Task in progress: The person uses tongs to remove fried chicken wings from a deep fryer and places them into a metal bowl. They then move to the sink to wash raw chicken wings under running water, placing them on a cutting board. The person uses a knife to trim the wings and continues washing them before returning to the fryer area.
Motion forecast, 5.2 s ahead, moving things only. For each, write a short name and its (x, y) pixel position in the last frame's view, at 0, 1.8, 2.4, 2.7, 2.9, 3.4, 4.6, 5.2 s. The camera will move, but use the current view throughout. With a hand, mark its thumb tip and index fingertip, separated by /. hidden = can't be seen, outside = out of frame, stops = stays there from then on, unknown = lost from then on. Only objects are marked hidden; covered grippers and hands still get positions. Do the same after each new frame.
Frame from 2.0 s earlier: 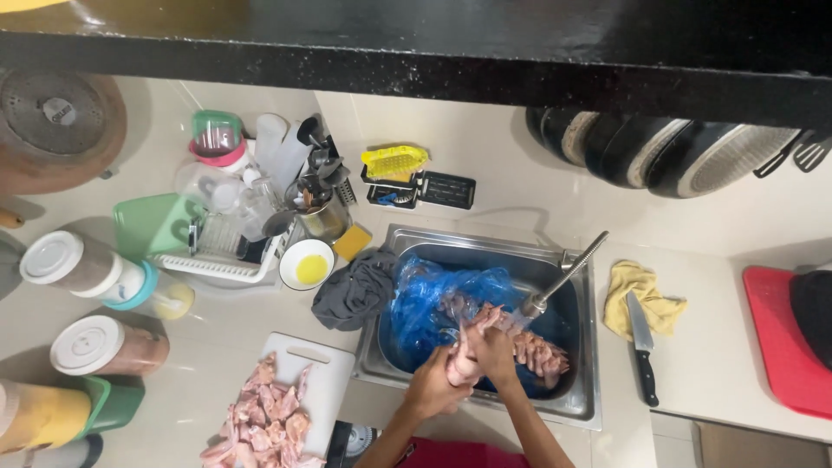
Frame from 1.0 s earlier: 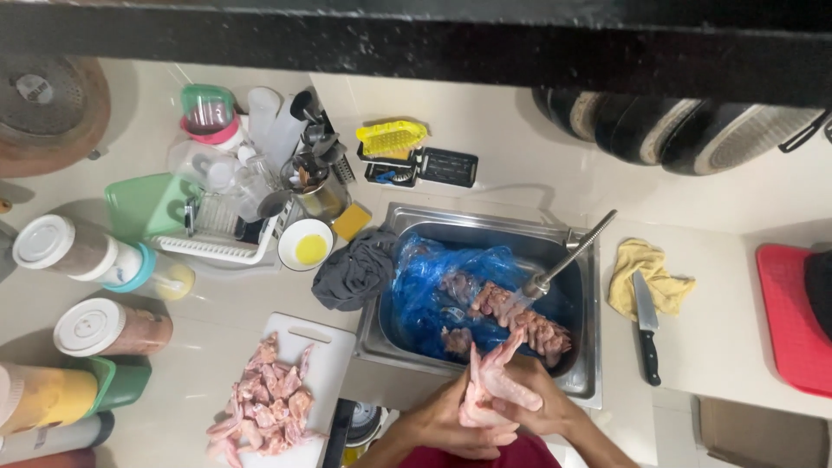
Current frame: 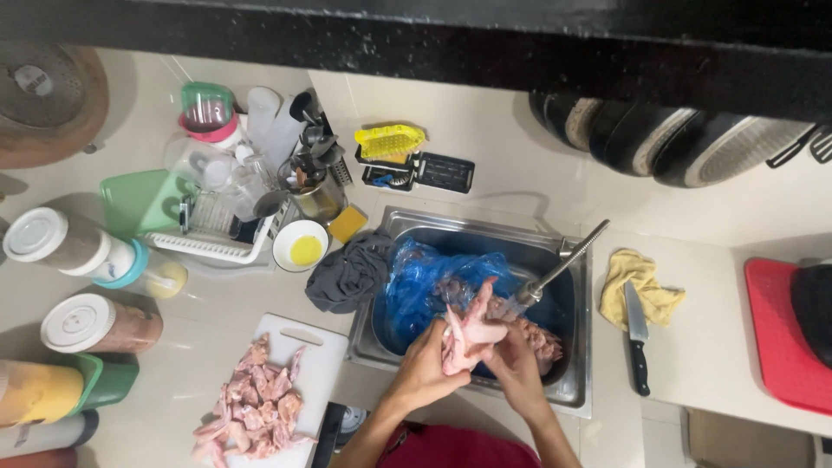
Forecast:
black-handled kitchen knife: (637, 338) (637, 338) (637, 338) (637, 338) (637, 338) (637, 338) hidden (489, 389)
clump of raw chicken wings: (468, 335) (506, 362) (490, 372) (508, 400) (486, 349) (445, 331) stops
raw chicken wing: hidden (521, 324) (510, 313) (486, 304) (536, 288) (500, 365) (384, 365) (309, 378)
left hand: (467, 379)/(454, 337) (497, 402)/(525, 324) (480, 396)/(503, 378) (508, 423)/(534, 393) (489, 377)/(500, 355) (487, 370)/(500, 346) (391, 378)/(381, 380) (311, 377)/(284, 373)
right hand: (482, 354)/(486, 325) (496, 343)/(479, 325) (500, 360)/(483, 310) (484, 297)/(462, 289) (524, 291)/(516, 276) (503, 377)/(497, 375) unknown

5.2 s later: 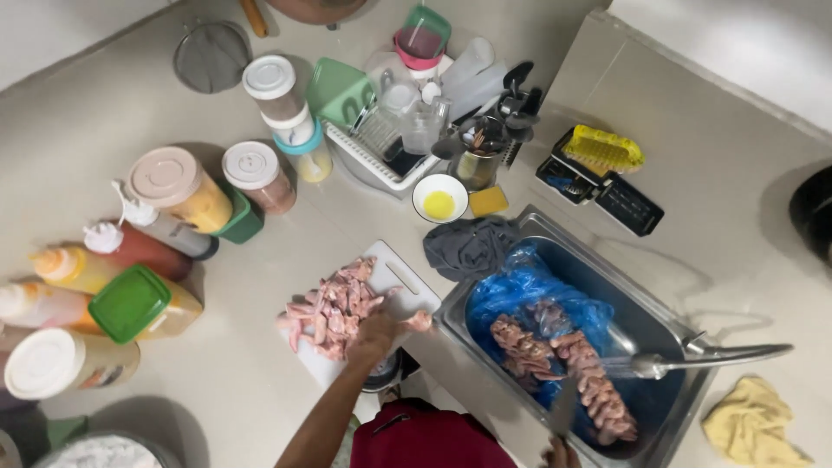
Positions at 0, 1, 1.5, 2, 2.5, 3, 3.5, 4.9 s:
black-handled kitchen knife: (560, 429) (412, 330) (411, 332) (413, 343) (412, 345) (472, 367) outside outside
raw chicken wing: (413, 321) (421, 315) (420, 318) (422, 312) (422, 319) (427, 306) (398, 300) (398, 300)
left hand: (416, 321)/(389, 303) (407, 326)/(407, 329) (402, 331)/(400, 331) (401, 329)/(396, 332) (396, 324)/(398, 320) (427, 310)/(433, 303) (455, 323)/(456, 311) (530, 366)/(528, 349)
right hand: (552, 450)/(549, 436) (414, 365)/(420, 370) (410, 365)/(417, 370) (412, 372)/(419, 377) (408, 370)/(417, 369) (464, 396)/(472, 393) outside (562, 393)/(564, 375)

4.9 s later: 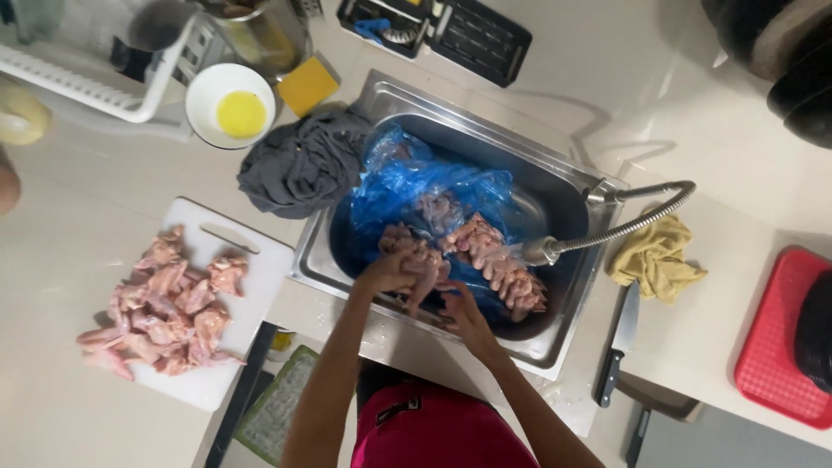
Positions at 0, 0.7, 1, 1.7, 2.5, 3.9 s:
clump of raw chicken wings: (413, 257) (429, 283) (436, 294) (438, 290) (412, 267) (401, 266)
left hand: (420, 285)/(419, 261) (430, 289)/(428, 280) (469, 298)/(473, 297) (476, 291)/(470, 279) (398, 226)/(399, 216) (447, 321)/(455, 307)
right hand: (457, 306)/(461, 280) (463, 284)/(472, 276) (472, 289)/(474, 286) (491, 274)/(499, 290) (525, 229)/(505, 246) (477, 344)/(473, 320)

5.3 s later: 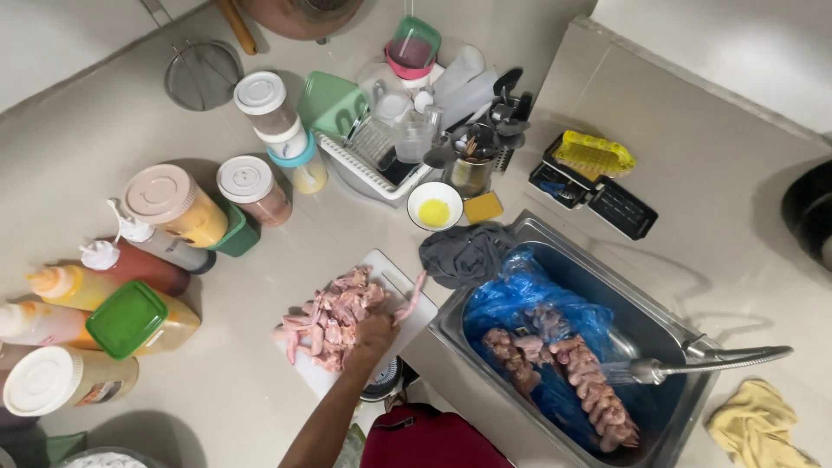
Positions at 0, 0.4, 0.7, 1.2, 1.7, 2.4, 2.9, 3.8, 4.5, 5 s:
black-handled kitchen knife: hidden (547, 410) (419, 319) (406, 340) (404, 332) (414, 345) (413, 347) (558, 454) outside (627, 454)
raw chicken wing: (408, 304) (424, 319) (426, 322) (423, 321) (427, 326) (428, 325) (429, 338) (409, 305) (397, 327) (397, 327)
left hand: (397, 328)/(386, 332) (402, 335)/(396, 326) (400, 343)/(395, 342) (402, 338)/(394, 338) (404, 341)/(395, 339) (402, 341)/(390, 343) (395, 322)/(392, 319) (412, 315)/(419, 306) (521, 354)/(527, 336) (535, 355)/(533, 344)

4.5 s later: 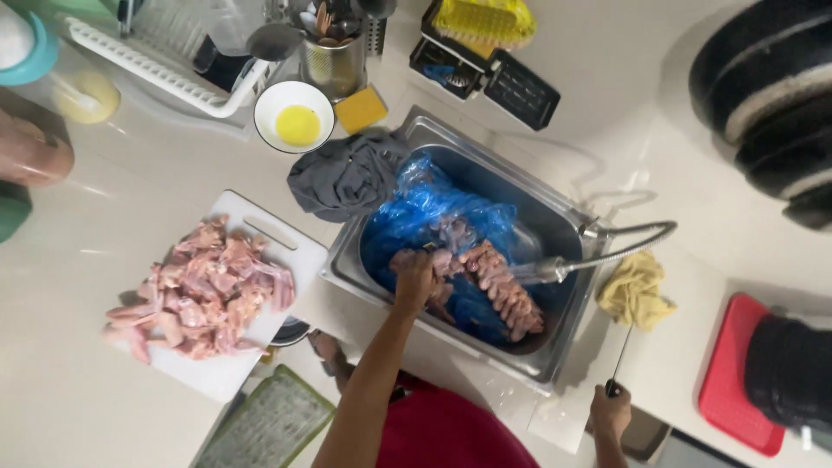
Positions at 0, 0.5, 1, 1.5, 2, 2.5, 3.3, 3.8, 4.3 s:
black-handled kitchen knife: (619, 367) (538, 343) (458, 320) (187, 363) (441, 312) (597, 388) (630, 363) stops
raw chicken wing: (442, 263) (452, 266) (338, 326) (229, 378) (316, 334) (484, 286) (506, 287) (494, 279) (487, 288)
left hand: (433, 273)/(437, 255) (448, 270)/(445, 259) (342, 332)/(334, 326) (223, 387)/(236, 394) (322, 335)/(334, 331) (495, 289)/(488, 291) (515, 292)/(517, 290) (492, 309)/(480, 278) (469, 317)/(457, 315)

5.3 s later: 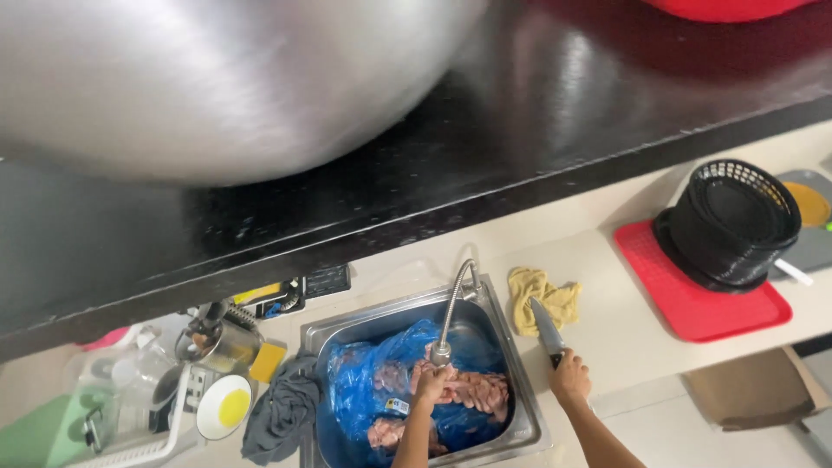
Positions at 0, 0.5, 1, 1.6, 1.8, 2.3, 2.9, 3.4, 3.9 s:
black-handled kitchen knife: (553, 341) (557, 366) outside outside outside outside outside outside outside
raw chicken wing: (434, 371) (415, 400) outside outside outside outside outside outside outside
left hand: (450, 365)/(452, 374) (411, 406)/(423, 435) outside outside outside outside outside outside outside
right hand: (554, 367)/(564, 353) (552, 365)/(553, 376) outside outside outside outside outside outside outside

